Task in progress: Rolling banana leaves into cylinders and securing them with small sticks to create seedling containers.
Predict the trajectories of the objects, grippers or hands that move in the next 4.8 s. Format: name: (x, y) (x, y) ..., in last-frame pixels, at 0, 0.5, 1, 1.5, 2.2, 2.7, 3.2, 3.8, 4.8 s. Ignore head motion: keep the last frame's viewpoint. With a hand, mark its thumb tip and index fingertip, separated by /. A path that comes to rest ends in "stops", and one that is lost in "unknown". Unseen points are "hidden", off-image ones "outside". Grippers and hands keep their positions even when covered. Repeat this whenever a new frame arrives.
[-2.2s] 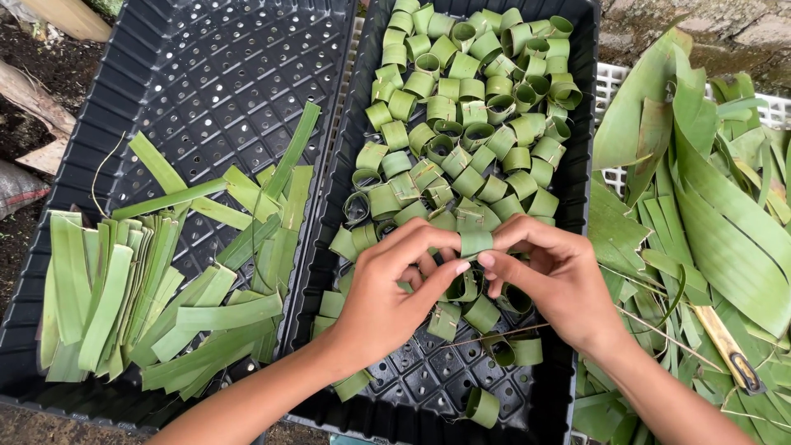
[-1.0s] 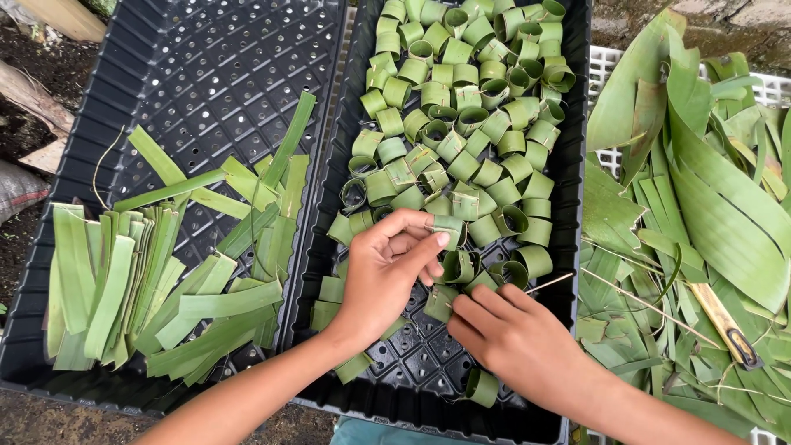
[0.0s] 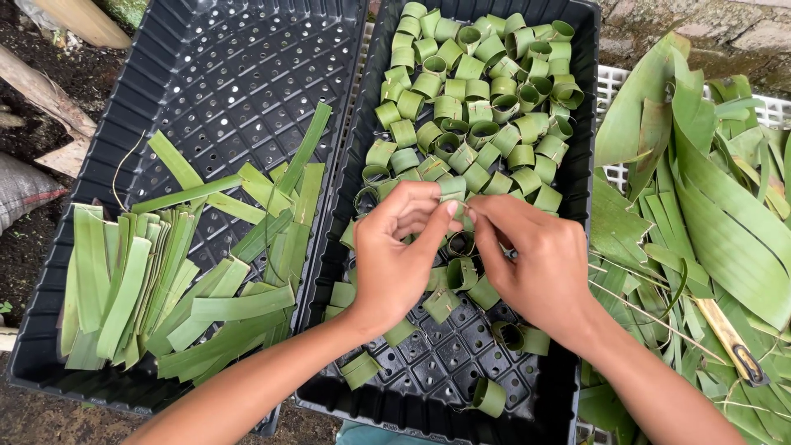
rolled banana leaf ring: (452, 190) (482, 194) (479, 201) (473, 212) (474, 212) (478, 210) (464, 208) (434, 237) hidden
thin wooden stick: (466, 206) (489, 194) (497, 209) (485, 221) hidden hidden (501, 219) (506, 309) hidden
left hand: (453, 209)/(455, 195) (471, 192)/(489, 188) (459, 193)/(477, 198) (455, 203)/(477, 212) (453, 217)/(482, 208) (470, 231)/(489, 230) (455, 211)/(470, 212) (431, 252)/(435, 220) (223, 280)/(226, 258)
right hand: (486, 212)/(466, 225) (499, 192)/(489, 209) (505, 206)/(497, 229) (495, 220)/(486, 244) (488, 216)/(489, 244) (491, 221)/(498, 252) (508, 222)/(496, 242) (525, 316)/(527, 308) (330, 300)/(330, 290)

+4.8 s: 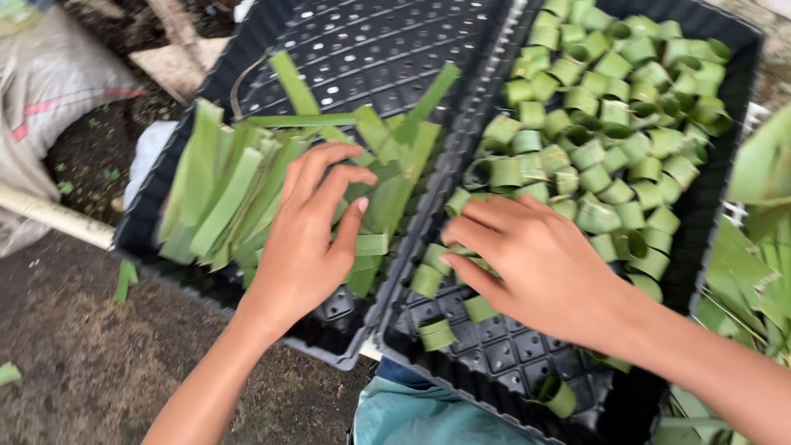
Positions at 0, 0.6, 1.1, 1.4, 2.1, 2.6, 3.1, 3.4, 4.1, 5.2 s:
pale banana leaf strip: (226, 201) (227, 206) (220, 184) (306, 169) (578, 259) (579, 265) (584, 265) (588, 256) (579, 255) (613, 237)
left hand: (357, 209)/(369, 188) (231, 230)/(203, 216) (196, 202)/(204, 193) (295, 177)/(299, 181) (579, 266)/(576, 267) (575, 270)/(582, 275) (575, 267)/(585, 266) (585, 261)/(593, 255) (575, 247)/(597, 237) (616, 273)/(625, 241)
right hand: (455, 257)/(460, 247) (241, 196)/(219, 194) (240, 170)/(241, 180) (313, 202)/(313, 218) (599, 227)/(604, 209) (627, 244)/(625, 228) (618, 257)/(608, 241) (603, 259)/(608, 221) (596, 261)/(588, 241) (612, 260)/(621, 261)

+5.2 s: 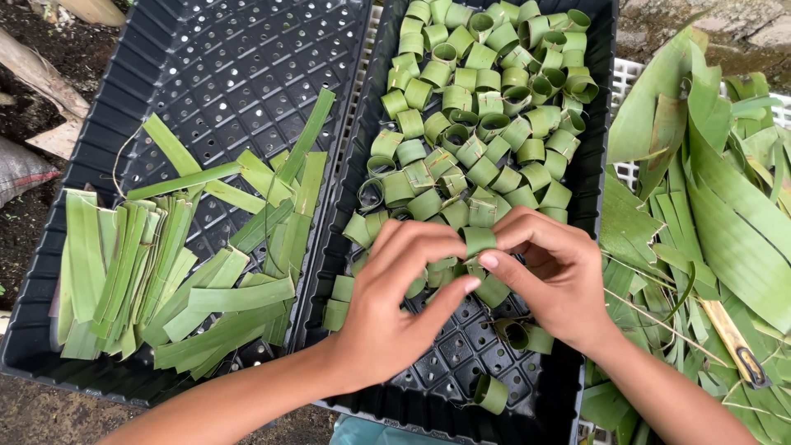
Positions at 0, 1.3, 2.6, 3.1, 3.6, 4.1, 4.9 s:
thin wooden stick: (509, 320) (498, 241) (471, 197) (475, 206) (488, 207) (498, 232) (492, 248)
pale banana leaf strip: (478, 240) (476, 229) (457, 186) (465, 193) (477, 196) (482, 228) (479, 244)
left hand: (473, 282)/(469, 252) (472, 248)/(471, 235) (452, 196)/(451, 189) (464, 209)/(468, 204) (461, 202)/(475, 193) (469, 223)/(483, 228) (471, 239)/(481, 240)
right hand: (484, 262)/(491, 262) (553, 279)/(526, 247) (489, 202)/(482, 220) (498, 216)/(496, 244) (504, 207)/(490, 227) (514, 238)/(506, 243) (507, 245)/(503, 256)

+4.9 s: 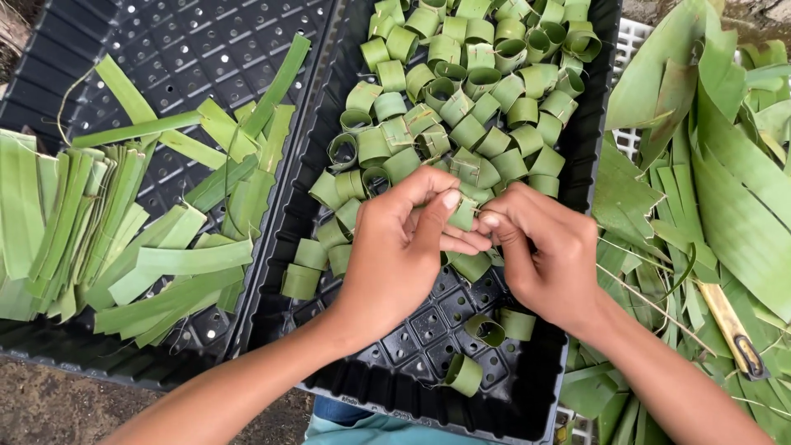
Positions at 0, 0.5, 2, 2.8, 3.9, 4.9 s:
thin wooden stick: (477, 218) hidden (502, 308) (499, 317) hidden hidden
pale banana leaf strip: (463, 211) (473, 200) (451, 214) (465, 239) hidden hidden
curved pale leaf fiber: (64, 100) (64, 100) (64, 100) (64, 100) (64, 100) (43, 138)
left hand: (454, 205)/(465, 206) (456, 216)/(477, 199) (445, 224)/(453, 225) (447, 244)/(453, 253) (21, 255)/outside (48, 247)/(30, 228)
right hand: (494, 215)/(489, 227) (496, 207)/(494, 215) (521, 314)/(534, 302) (494, 253)/(509, 260) (67, 210)/(44, 190) (76, 200)/(76, 195)

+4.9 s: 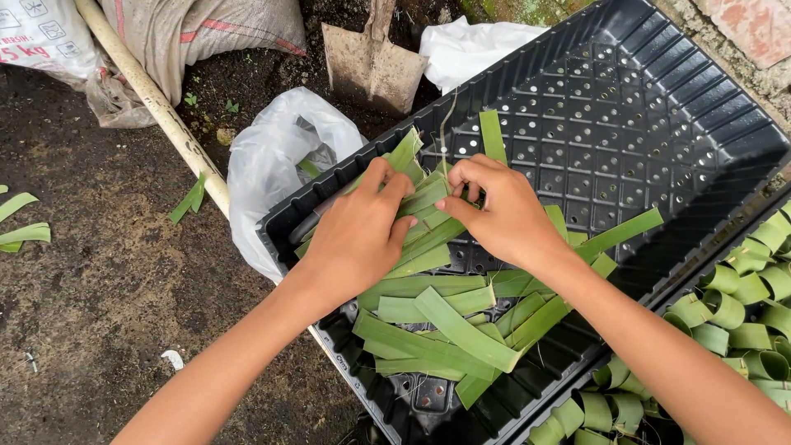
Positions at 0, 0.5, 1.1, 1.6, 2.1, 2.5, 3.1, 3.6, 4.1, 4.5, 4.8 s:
wide banana leaf strip: hidden hidden hidden (435, 208) (435, 208) (430, 219) (441, 223) (553, 265) (613, 321) (627, 329) (620, 323)
curved pale leaf fiber: (442, 133) (506, 135) (510, 146) (536, 164) stops
left hand: (403, 220)/(402, 196) (404, 246)/(403, 213) (400, 218)/(405, 205) (400, 229)/(417, 200) (389, 243)/(397, 210) (384, 234)/(389, 215) (380, 228)/(389, 207) (504, 271)/(518, 238) (571, 310)/(593, 317) (583, 321)/(601, 335) (560, 315)/(561, 327)
right hand: (447, 203)/(450, 199) (505, 191)/(498, 177) (509, 213)/(503, 172) (461, 240)/(454, 221) (482, 241)/(481, 240) (469, 206)/(455, 182) (494, 199)/(485, 202) (582, 233)/(575, 244) (636, 307)/(652, 258) (625, 304)/(632, 280) (629, 303)/(637, 294)

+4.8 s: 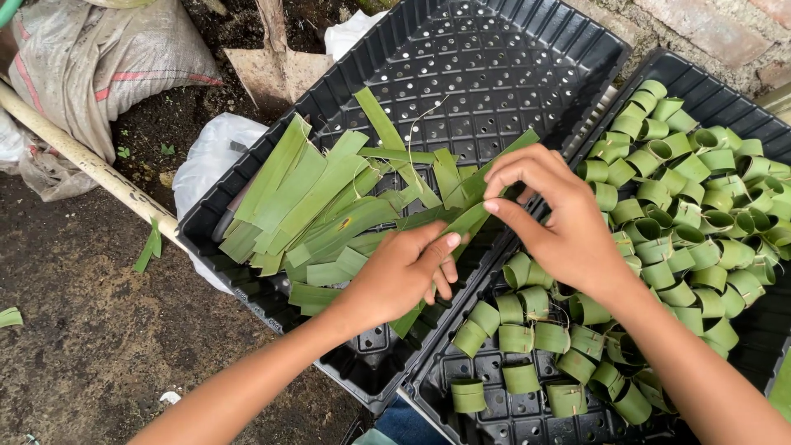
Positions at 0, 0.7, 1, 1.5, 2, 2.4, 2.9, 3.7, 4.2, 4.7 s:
wide banana leaf strip: (467, 224) (644, 310) (712, 347) (717, 347) (705, 331) (687, 335) (671, 342) (744, 352) (711, 364) (711, 403)
left hand: (449, 240)/(462, 252) (600, 308)/(592, 323) (637, 343)/(648, 363) (655, 348)/(645, 336) (622, 324)/(643, 320) (613, 326)/(653, 312) (606, 336)/(640, 320) (685, 370)/(703, 344) (645, 350)/(645, 346) (638, 372)/(638, 368)
right hand: (490, 210)/(491, 199) (670, 289)/(690, 285) (685, 351)/(688, 345) (679, 343)/(681, 357) (678, 342)/(681, 316) (645, 357)/(659, 327) (652, 369)/(655, 355) (684, 351)/(687, 357) outside outside

